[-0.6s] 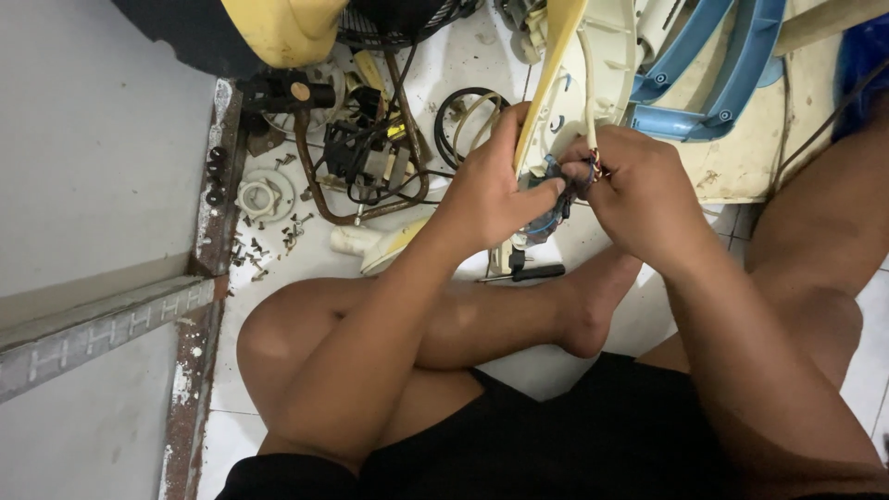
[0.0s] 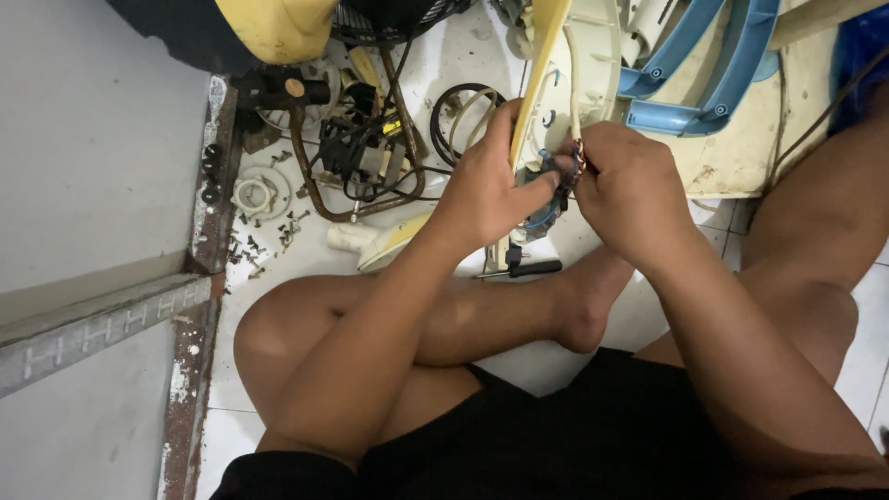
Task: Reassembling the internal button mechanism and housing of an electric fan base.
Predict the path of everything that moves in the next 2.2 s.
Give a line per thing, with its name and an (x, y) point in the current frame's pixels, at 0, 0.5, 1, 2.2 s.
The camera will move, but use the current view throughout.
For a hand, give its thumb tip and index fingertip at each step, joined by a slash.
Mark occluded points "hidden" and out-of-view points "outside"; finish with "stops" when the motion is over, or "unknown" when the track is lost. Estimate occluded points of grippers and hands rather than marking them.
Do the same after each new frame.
right hand: (557, 158)/(573, 163) (549, 164)/(571, 166) (584, 170)/(576, 153) (580, 173)/(576, 164)

